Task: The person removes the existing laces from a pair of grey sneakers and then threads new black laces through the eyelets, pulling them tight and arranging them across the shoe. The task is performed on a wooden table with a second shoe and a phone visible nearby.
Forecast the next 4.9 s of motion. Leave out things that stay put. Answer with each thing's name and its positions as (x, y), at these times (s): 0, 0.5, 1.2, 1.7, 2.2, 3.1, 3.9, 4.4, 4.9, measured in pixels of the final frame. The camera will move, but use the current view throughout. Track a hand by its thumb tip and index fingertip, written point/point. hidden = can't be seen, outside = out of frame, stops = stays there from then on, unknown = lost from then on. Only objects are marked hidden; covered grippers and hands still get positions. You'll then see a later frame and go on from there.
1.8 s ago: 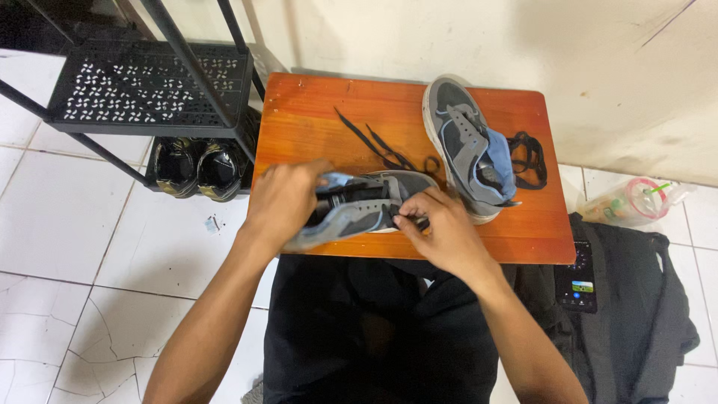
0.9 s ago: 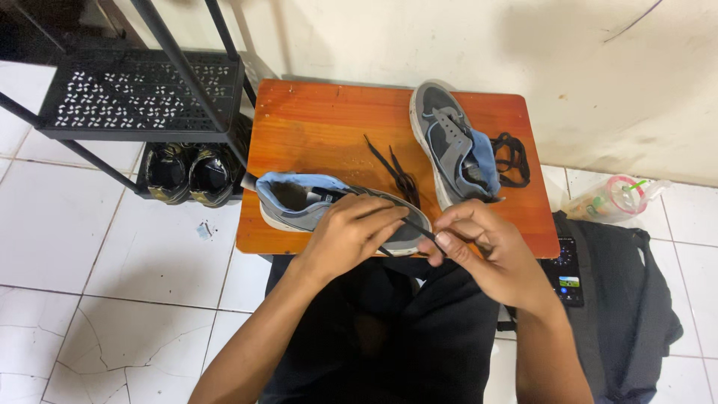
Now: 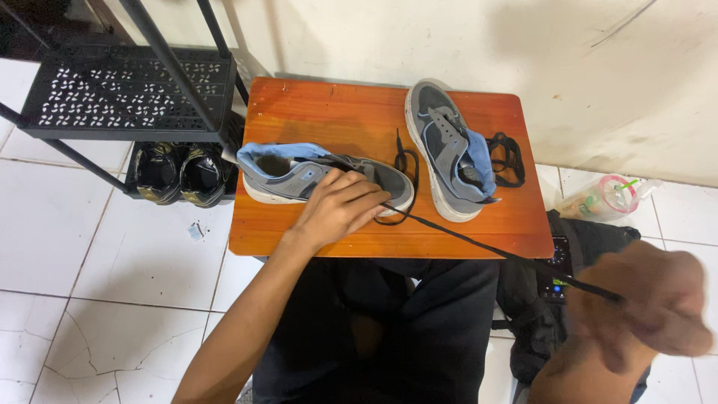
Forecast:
black shoelace: (460, 237) (423, 233) (374, 228) (381, 234) (370, 224) (364, 216) (362, 219) (363, 214) (360, 208)
left hand: (382, 210)/(383, 196) (367, 202)/(366, 180) (368, 206)/(376, 192) (378, 231)/(382, 227) (356, 184)/(362, 170) (344, 153)/(350, 152) (349, 153)/(353, 152) (356, 156)/(348, 153) (359, 142)/(355, 139)

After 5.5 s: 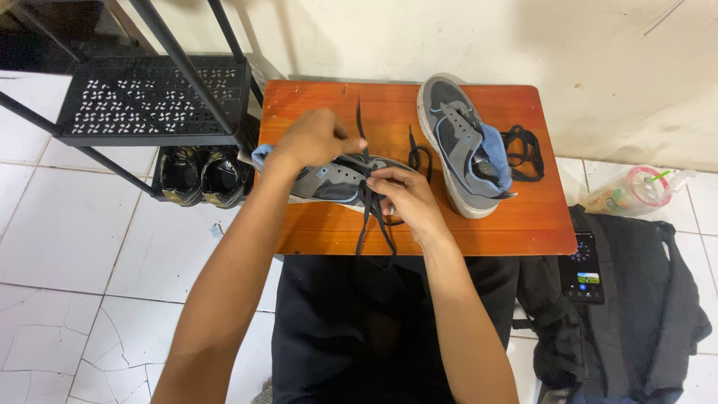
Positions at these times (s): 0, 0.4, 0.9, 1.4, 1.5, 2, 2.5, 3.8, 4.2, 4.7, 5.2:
black shoelace: (369, 200) (369, 200) (366, 175) (366, 189) (367, 189) (363, 179) (367, 179) (364, 168) (366, 171) (367, 172) (371, 174)
left hand: (366, 141)/(347, 142) (371, 151)/(363, 145) (357, 92)/(350, 100) (368, 161)/(346, 161) (365, 165)/(346, 163) (358, 88)/(347, 96) (372, 153)/(357, 148) (366, 116)/(359, 115) (370, 147)/(359, 142) (367, 126)/(359, 134) (367, 145)/(359, 120)
right hand: (370, 181)/(367, 179) (375, 177)/(371, 185) (367, 190)/(366, 192) (377, 198)/(375, 207) (376, 200)/(373, 208) (377, 198)/(370, 207) (371, 197)/(359, 205) (373, 180)/(365, 176) (368, 185)/(363, 181) (371, 180)/(373, 181) (390, 179)/(384, 180)

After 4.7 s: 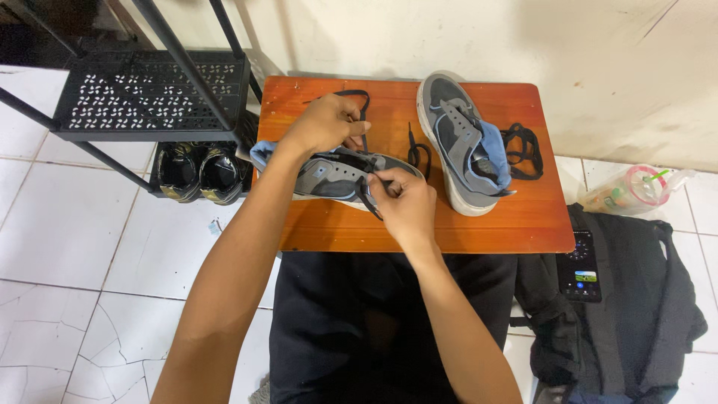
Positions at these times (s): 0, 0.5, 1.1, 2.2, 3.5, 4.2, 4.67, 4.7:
grey sneaker with blue lining: (337, 176) (338, 177) (339, 179) (336, 180) (355, 163) (355, 162) (377, 152) (377, 151)
black shoelace: (368, 172) (372, 173) (371, 174) (368, 180) (400, 184) stops
left hand: (368, 125)/(360, 133) (367, 144)/(360, 119) (363, 144)/(369, 132) (350, 140)/(345, 131) (329, 191)/(334, 155) (383, 224)/(330, 169) (365, 212)/(344, 164) (366, 208)/(352, 159)
right hand: (371, 179)/(374, 180) (391, 178)/(384, 179) (385, 176)/(379, 180) (360, 154)/(369, 156) (384, 161)/(400, 132) (391, 178)/(365, 174) (394, 176)/(382, 165) (393, 175)/(381, 165)

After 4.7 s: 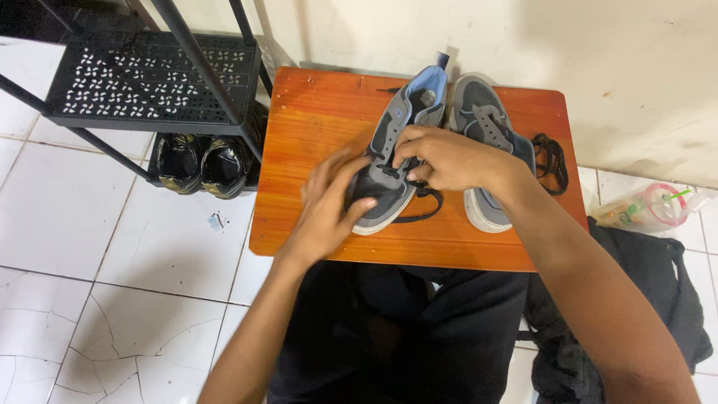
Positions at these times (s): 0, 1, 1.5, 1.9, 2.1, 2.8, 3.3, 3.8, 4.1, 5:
grey sneaker with blue lining: (393, 155) (390, 170) (392, 173) (397, 171) stops
black shoelace: (413, 189) (413, 189) (390, 187) (392, 185) (391, 191) (394, 187) (391, 186) (392, 184) (392, 185) (405, 175)
left hand: (378, 214)/(366, 162) (370, 225)/(380, 185) (367, 212)/(381, 186) (370, 197)/(382, 178) (374, 183)/(382, 156) (375, 185)/(369, 168) (368, 183)/(367, 177) (364, 172)/(359, 183) (366, 170)/(361, 179) (310, 179)/(326, 149)
right hand: (408, 181)/(396, 169) (410, 199)/(399, 185) (409, 203)/(399, 189) (413, 189)/(402, 182) (410, 170)/(400, 163) (410, 194)/(415, 179) (414, 194)/(416, 175) (427, 177)/(428, 183) (428, 175)/(432, 175) (533, 94)/(533, 120)

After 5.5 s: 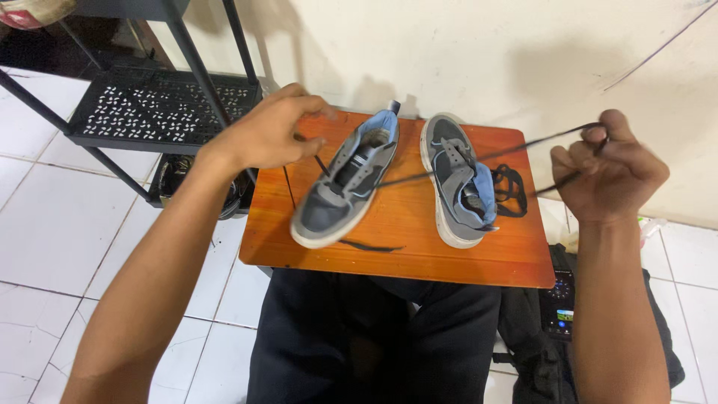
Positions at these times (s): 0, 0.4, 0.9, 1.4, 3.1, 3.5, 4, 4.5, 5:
grey sneaker with blue lining: (349, 181) (348, 179) (349, 183) (366, 186) (386, 203) (383, 201) (383, 201) (386, 190) (384, 188)
black shoelace: (381, 184) (369, 194) (332, 174) (344, 147) (370, 217) (370, 217) (385, 227) (393, 237) (407, 230)
left hand: (314, 147)/(331, 120) (269, 163)/(278, 137) (293, 142)/(289, 121) (289, 91)/(306, 47) (363, 246)/(347, 213) (401, 286)/(403, 278) (383, 253)/(383, 242) (386, 243)/(387, 222) (394, 235)/(393, 224)
right hand: (607, 145)/(610, 136) (525, 169)/(521, 158) (356, 199)/(351, 172) (394, 196)/(392, 188) (484, 228)/(478, 231) (487, 295)/(490, 291) (424, 276)/(438, 258) (410, 272)/(408, 273) (569, 307)/(545, 287)

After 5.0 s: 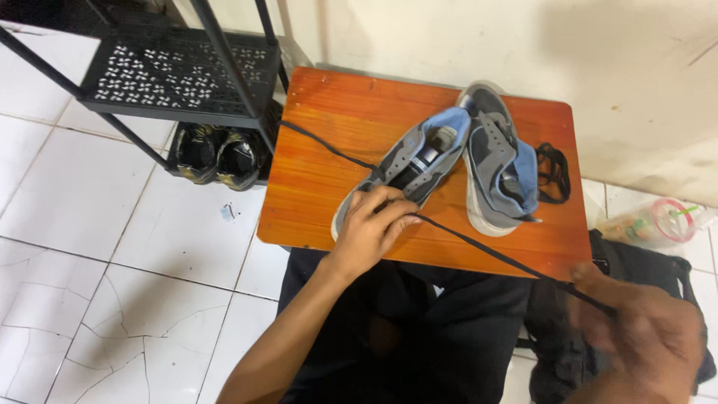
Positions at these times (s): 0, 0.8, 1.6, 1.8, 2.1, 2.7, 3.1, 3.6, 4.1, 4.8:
grey sneaker with blue lining: (406, 171) (414, 198) (414, 198) (414, 198) (414, 198) (414, 188) (412, 186) stops
black shoelace: (432, 222) (477, 235) (442, 276) (437, 272) (437, 270) (410, 229) (409, 232) (408, 227) (400, 220) (396, 213)
left hand: (416, 224)/(415, 211) (468, 265)/(470, 248) (425, 303)/(417, 298) (417, 299)/(407, 297) (416, 295)/(408, 289) (399, 199)/(391, 182) (388, 193)/(390, 186) (387, 194)/(390, 188) (383, 179)/(384, 181) (369, 173)/(370, 185)
right hand: (619, 319)/(590, 292) (535, 241)/(497, 216) (519, 199)/(511, 176) (525, 182)/(513, 166) (524, 168)/(521, 142) (410, 203)/(413, 194) (400, 202)/(406, 199) (398, 200)/(401, 197) (393, 195)/(392, 190) (398, 192)/(394, 199)

